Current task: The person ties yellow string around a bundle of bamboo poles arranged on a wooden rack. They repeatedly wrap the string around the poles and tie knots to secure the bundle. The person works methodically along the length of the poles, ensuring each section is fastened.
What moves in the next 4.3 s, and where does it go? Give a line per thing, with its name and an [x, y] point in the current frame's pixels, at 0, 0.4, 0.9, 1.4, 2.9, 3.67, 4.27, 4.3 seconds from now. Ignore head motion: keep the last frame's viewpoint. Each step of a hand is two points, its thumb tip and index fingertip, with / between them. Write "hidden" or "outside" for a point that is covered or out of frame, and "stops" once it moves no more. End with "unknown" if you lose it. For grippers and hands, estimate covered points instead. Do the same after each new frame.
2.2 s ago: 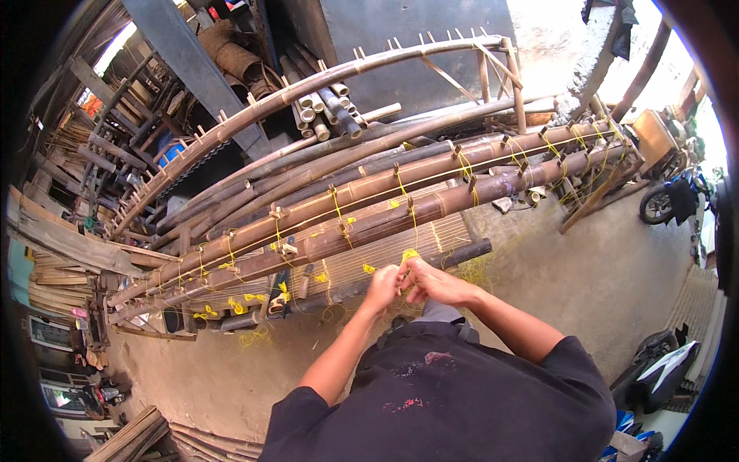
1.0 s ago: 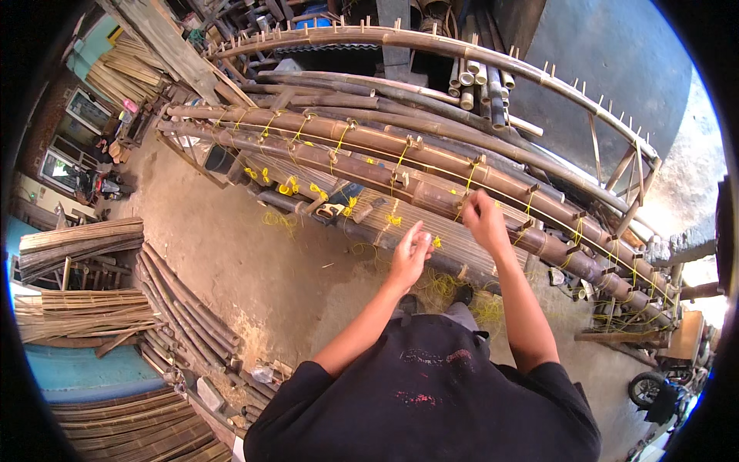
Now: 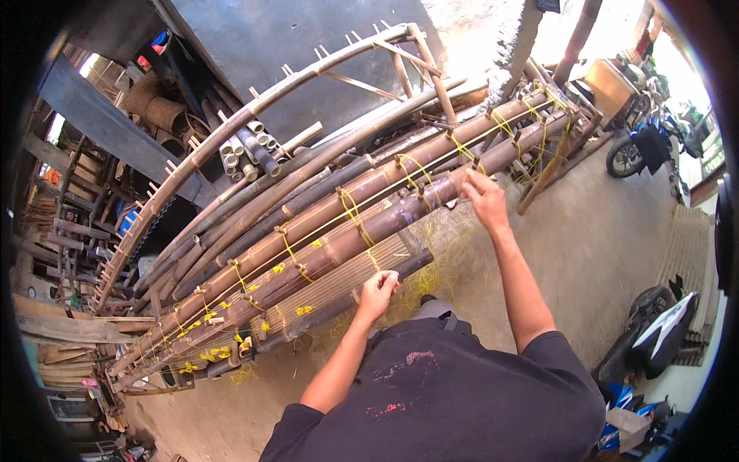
yellow string bundle: [305, 319] [326, 307] stops
yellow string bundle: [375, 263] [383, 262] hidden hidden [386, 259] [389, 241] [395, 262] [390, 256]
left hand: [395, 275]/[399, 275] [406, 273]/[410, 272] [379, 308]/[383, 305] [351, 309]/[355, 304] [371, 262]/[377, 260] [409, 217]/[424, 216] [418, 247]/[420, 241] [414, 240]/[413, 230]
right hand: [468, 187]/[468, 173] [471, 165]/[476, 160] [463, 161]/[470, 150] [362, 184]/[365, 189] [407, 267]/[404, 273] [430, 217]/[429, 224] [431, 228]/[430, 237] [434, 241]/[433, 249]

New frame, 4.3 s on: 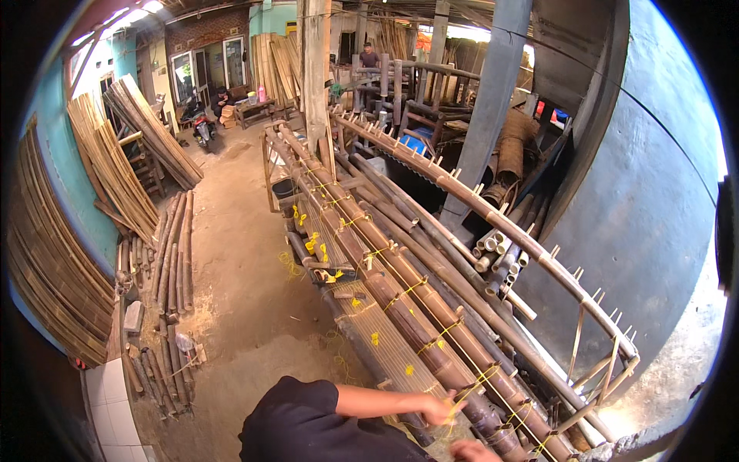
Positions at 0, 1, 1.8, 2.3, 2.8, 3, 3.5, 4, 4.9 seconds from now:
yellow string bundle: [451, 411] [450, 405] [455, 402] [446, 389] [439, 402] [438, 403] [433, 385] [476, 384] [498, 411]
left hand: [469, 427]/[471, 424] [470, 411]/[472, 414] [473, 401]/[475, 418] [466, 387]/[459, 409] [450, 389]/[439, 405] [429, 406]/[424, 415] [430, 376]/[437, 384] [466, 383]/[468, 390] [487, 409]/[486, 416]
right hand: [471, 442]/[461, 443] [458, 440]/[448, 440] [475, 423]/[468, 428] [454, 418]/[449, 416] [454, 412]/[450, 419] [448, 403]/[447, 411] [432, 399]/[434, 403] [508, 433]/[508, 433] [527, 445]/[527, 445]

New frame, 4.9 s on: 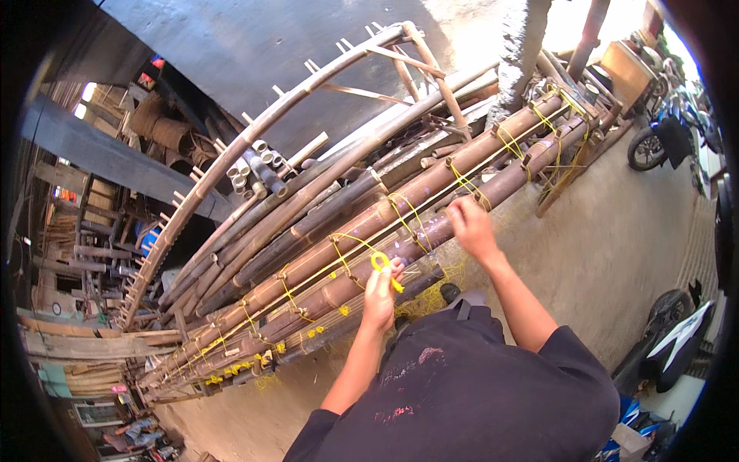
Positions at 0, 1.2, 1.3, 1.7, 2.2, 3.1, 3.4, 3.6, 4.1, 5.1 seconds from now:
yellow string bundle: [385, 267] [368, 249] [366, 248] [417, 287] hidden hidden hidden [325, 238] hidden hidden
yellow string bundle: hidden hidden hidden hidden hidden [409, 345] [434, 363] [437, 373] [424, 382] [416, 384]
left hand: [384, 268]/[395, 268] [386, 282]/[391, 289] [369, 267]/[375, 275] [393, 288]/[395, 297] [393, 259]/[394, 265] [409, 334]/[419, 333] [439, 357]/[431, 338] [445, 367]/[452, 349] [427, 370]/[442, 350] [422, 374]/[418, 354]
right hand: [452, 212]/[453, 210] [386, 248]/[369, 270] [391, 253]/[372, 277] [395, 231]/[380, 261] [381, 245]/[382, 253] [439, 374]/[447, 375] [467, 368]/[471, 369] [462, 359]/[464, 363] [452, 355]/[454, 356] [448, 364]/[451, 367]

